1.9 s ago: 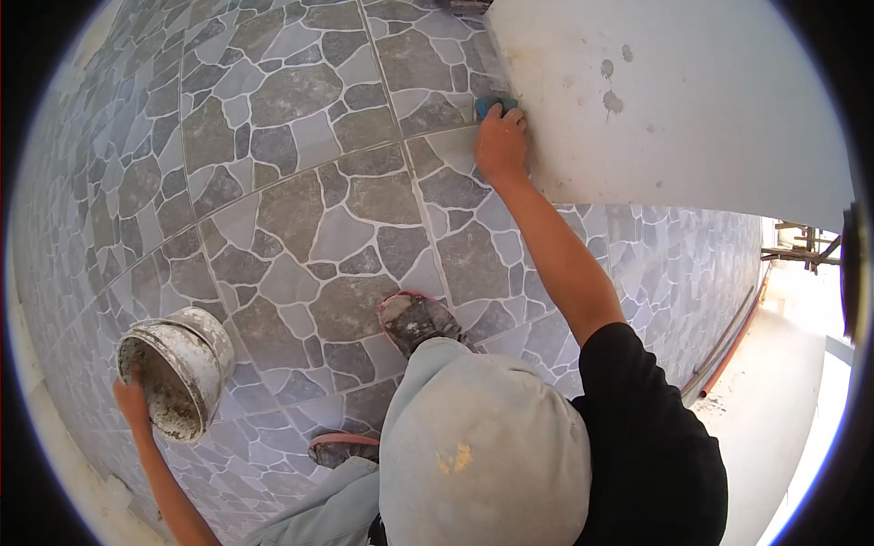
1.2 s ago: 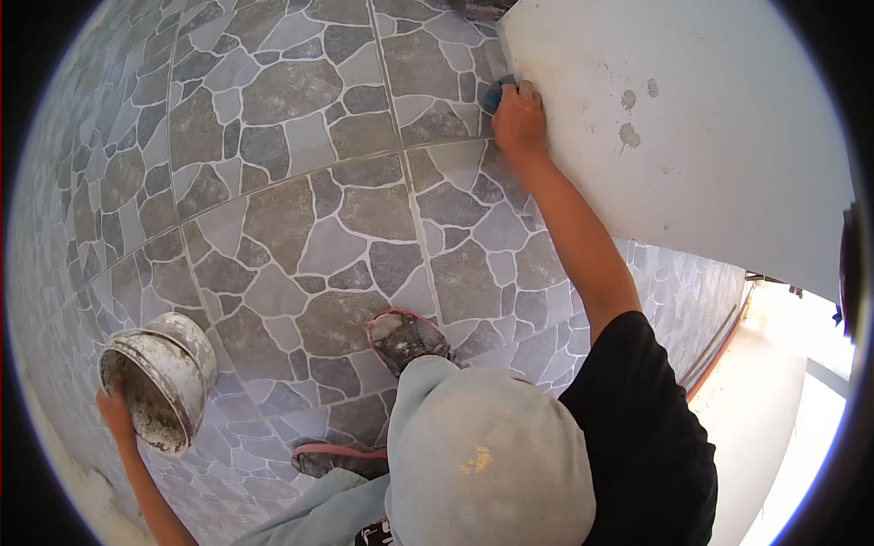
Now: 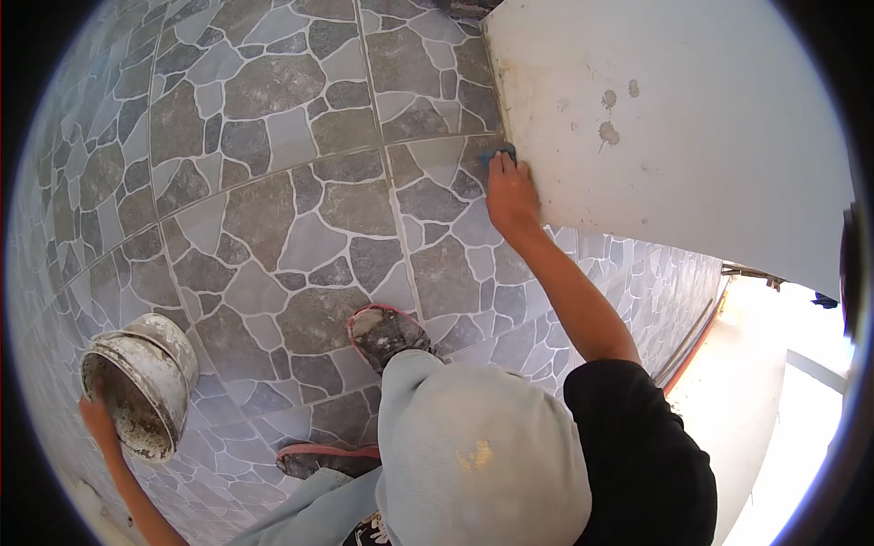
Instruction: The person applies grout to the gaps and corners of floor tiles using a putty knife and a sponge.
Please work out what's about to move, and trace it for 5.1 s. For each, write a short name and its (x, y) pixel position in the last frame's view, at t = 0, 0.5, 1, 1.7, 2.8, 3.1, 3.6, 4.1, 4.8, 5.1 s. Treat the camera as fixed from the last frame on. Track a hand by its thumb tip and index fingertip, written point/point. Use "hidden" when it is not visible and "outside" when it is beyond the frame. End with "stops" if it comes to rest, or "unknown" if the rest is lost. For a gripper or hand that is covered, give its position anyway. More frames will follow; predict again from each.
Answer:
blue sponge: (497, 157) (488, 153) (474, 155) (480, 201) (470, 222) (467, 69) (514, 357) (358, 539) (566, 289) (554, 236)
white grout bucket: (139, 386) (140, 383) (137, 381) (139, 382) (194, 317) (228, 303) (238, 280) (239, 236) (278, 340) (315, 366)
left hand: (93, 377)/(98, 383) (97, 377)/(96, 381) (96, 373)/(94, 376) (98, 376)/(94, 379) (133, 300)/(129, 299) (169, 268)/(162, 263) (181, 244)/(159, 238) (182, 215)/(168, 184) (233, 323)/(217, 303) (271, 356)/(256, 343)
right hand: (499, 178)/(500, 155) (492, 175)/(487, 151) (484, 164)/(482, 146) (490, 212)/(480, 194) (470, 227)/(461, 213) (473, 77)/(473, 68) (511, 409)/(505, 401) outside (575, 303)/(569, 289) (563, 245)/(556, 234)

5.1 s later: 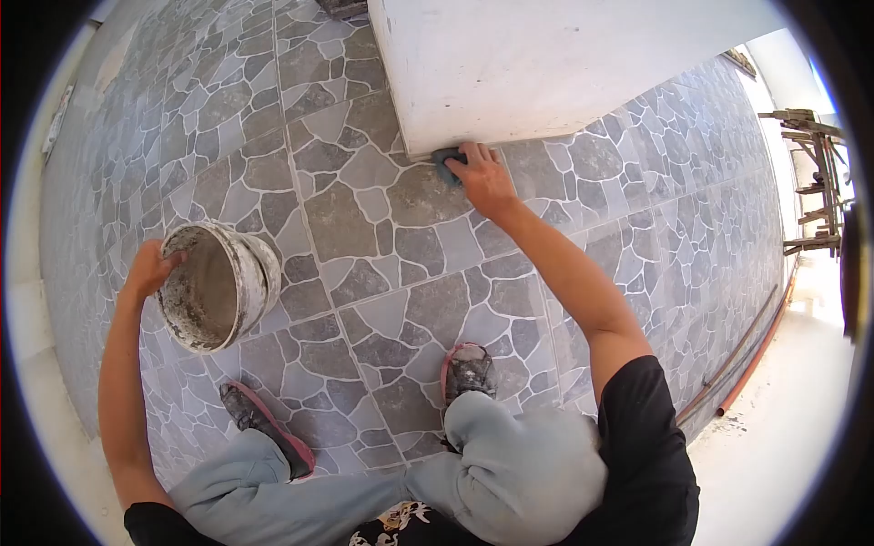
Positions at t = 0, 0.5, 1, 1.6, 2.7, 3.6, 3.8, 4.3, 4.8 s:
blue sponge: (448, 164) (408, 168) (527, 150) (406, 179) hidden hidden hidden hidden (322, 84)
right hand: (465, 172)/(451, 161) (419, 187)/(409, 180) (537, 162)/(526, 144) (424, 188)/(402, 180) (231, 299)/(220, 280) (210, 321)/(208, 292) (211, 307)/(208, 296) (216, 318)/(216, 305) (284, 121)/(306, 85)

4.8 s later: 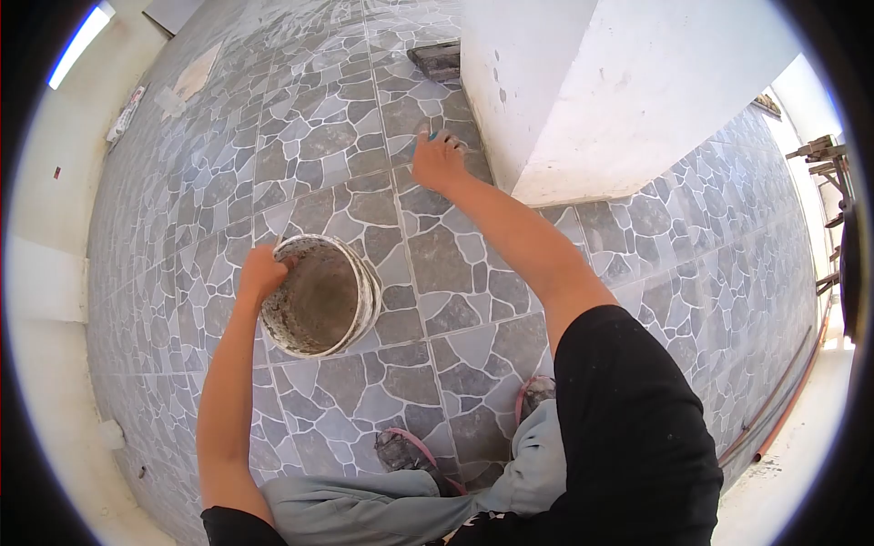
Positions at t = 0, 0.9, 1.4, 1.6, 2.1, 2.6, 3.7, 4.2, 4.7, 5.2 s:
blue sponge: (437, 136) (470, 138) (475, 148) (465, 121) (483, 198) (481, 197) (479, 197) (479, 196) (479, 196) (471, 172)
flat metal putty knife: hidden (286, 247) (285, 247) (285, 247) (248, 198) (465, 149) (456, 137) (456, 141) (455, 149) (283, 251)
left hand: (293, 259)/(283, 256) (292, 256)/(288, 255) (290, 258)/(285, 255) (290, 258)/(286, 254) (248, 184)/(240, 189) (459, 143)/(449, 121) (447, 134)/(445, 134) (445, 135)/(443, 135) (450, 139)/(449, 139) (269, 244)/(277, 237)
right hand: (403, 163)/(421, 136) (462, 152)/(462, 131) (463, 161)/(469, 142) (455, 128)/(461, 112) (475, 223)/(475, 195) (475, 226)/(466, 197) (475, 224)/(466, 196) (476, 223)/(466, 195) (476, 225)/(466, 197) (463, 194)/(464, 169)

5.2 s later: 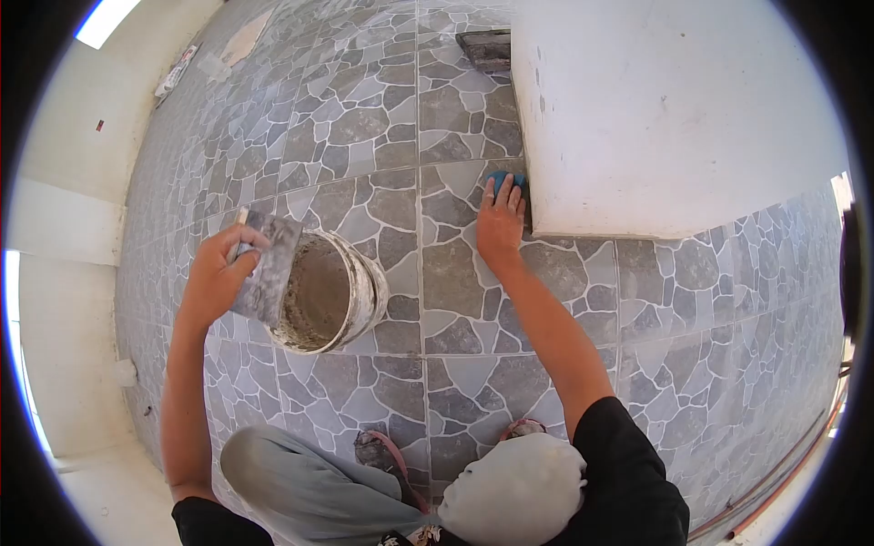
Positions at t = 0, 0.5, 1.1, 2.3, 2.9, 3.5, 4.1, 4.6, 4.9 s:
blue sponge: (504, 184) (512, 170) (509, 129) (590, 249) (697, 244) (665, 254) (688, 248) (688, 242) (681, 245)
flat metal putty knife: (266, 266) (236, 344) (246, 325) (258, 289) (244, 276) (258, 256) (237, 268) (259, 252) (281, 229)
left hand: (251, 259)/(261, 250) (226, 347)/(232, 345) (234, 323)/(242, 318) (244, 281)/(249, 270) (224, 267)/(229, 251) (240, 247)/(244, 232) (222, 255)/(226, 238) (239, 239)/(243, 221) (258, 220)/(265, 201)
right hand: (491, 208)/(496, 179) (492, 187)/(503, 166) (493, 142)/(502, 124) (595, 265)/(585, 254) (686, 252)/(705, 240) (648, 260)/(665, 244) (679, 253)/(685, 243) stops

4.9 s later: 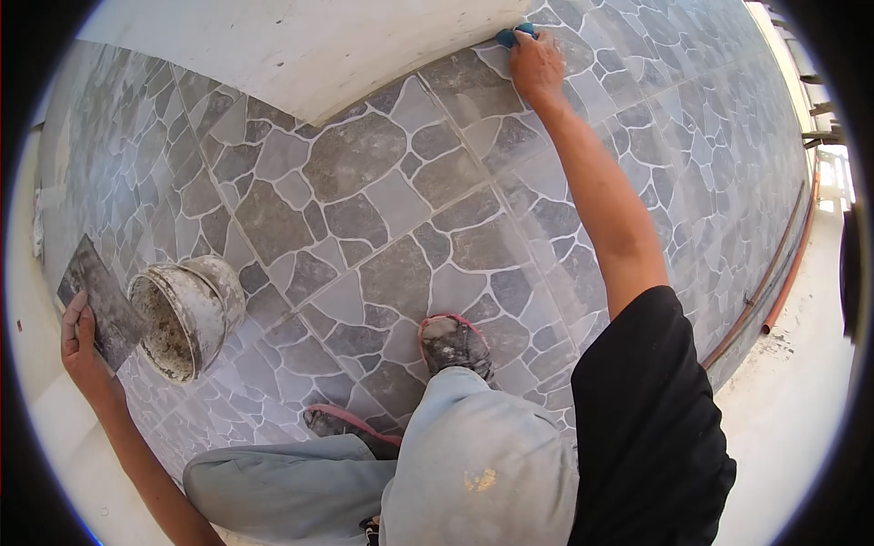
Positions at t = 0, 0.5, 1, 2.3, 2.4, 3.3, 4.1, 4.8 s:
blue sponge: (513, 35) (509, 37) (314, 133) (243, 179) (248, 143) (320, 151) (418, 84) (400, 97)
flat metal putty knife: (102, 303) (103, 371) (113, 381) (111, 406) (112, 418) (115, 426) (73, 314) (94, 298)
left hand: (83, 313)/(81, 294) (85, 381)/(81, 363) (95, 397)/(91, 380) (96, 419)/(91, 401) (98, 428)/(93, 411) (103, 441)/(97, 422) (62, 317)/(60, 302) (84, 305)/(83, 292)
right hand: (514, 46)/(515, 33) (513, 48)/(513, 33) (322, 147)/(319, 133) (258, 197)/(235, 171) (259, 169)/(237, 142) (303, 177)/(295, 155) (438, 87)/(418, 74) (414, 106)/(395, 87)

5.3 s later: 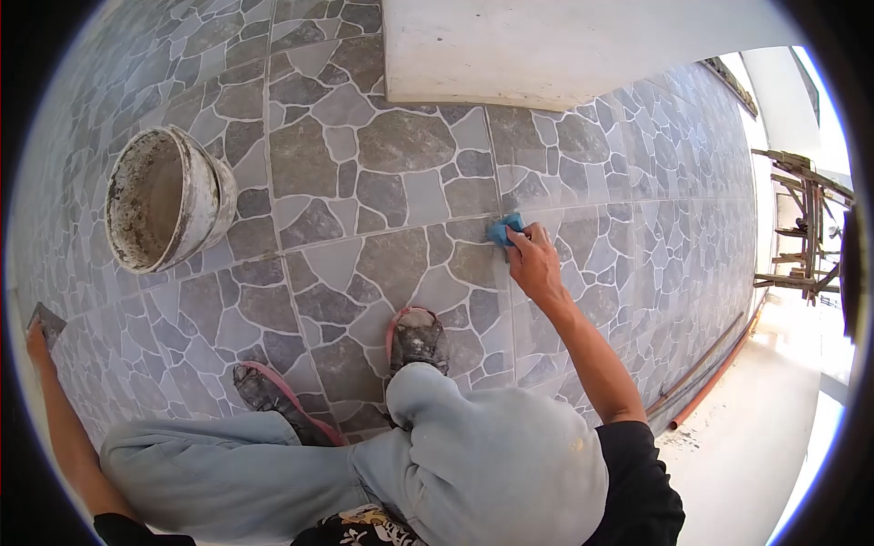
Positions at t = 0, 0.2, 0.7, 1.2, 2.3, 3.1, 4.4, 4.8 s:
blue sponge: (505, 229) (491, 121) (498, 174) (509, 302) (366, 236) (401, 218) (268, 223) (249, 93)
flat metal putty knife: (48, 325) (43, 284) (52, 307) (53, 287) (51, 234) (66, 324) (84, 275) (85, 245)
left hand: (38, 316)/(37, 310) (36, 265)/(37, 257) (41, 298)/(42, 288) (44, 277)/(46, 268) (40, 231)/(44, 218) (57, 323)/(58, 312) (77, 276)/(80, 262) (73, 228)/(79, 221)
right hand: (509, 243)/(504, 226) (498, 131)/(495, 115) (503, 182)/(500, 170) (522, 295)/(513, 283) (384, 248)/(369, 240) (422, 229)/(405, 213) (284, 235)/(267, 225) (258, 101)/(250, 91)

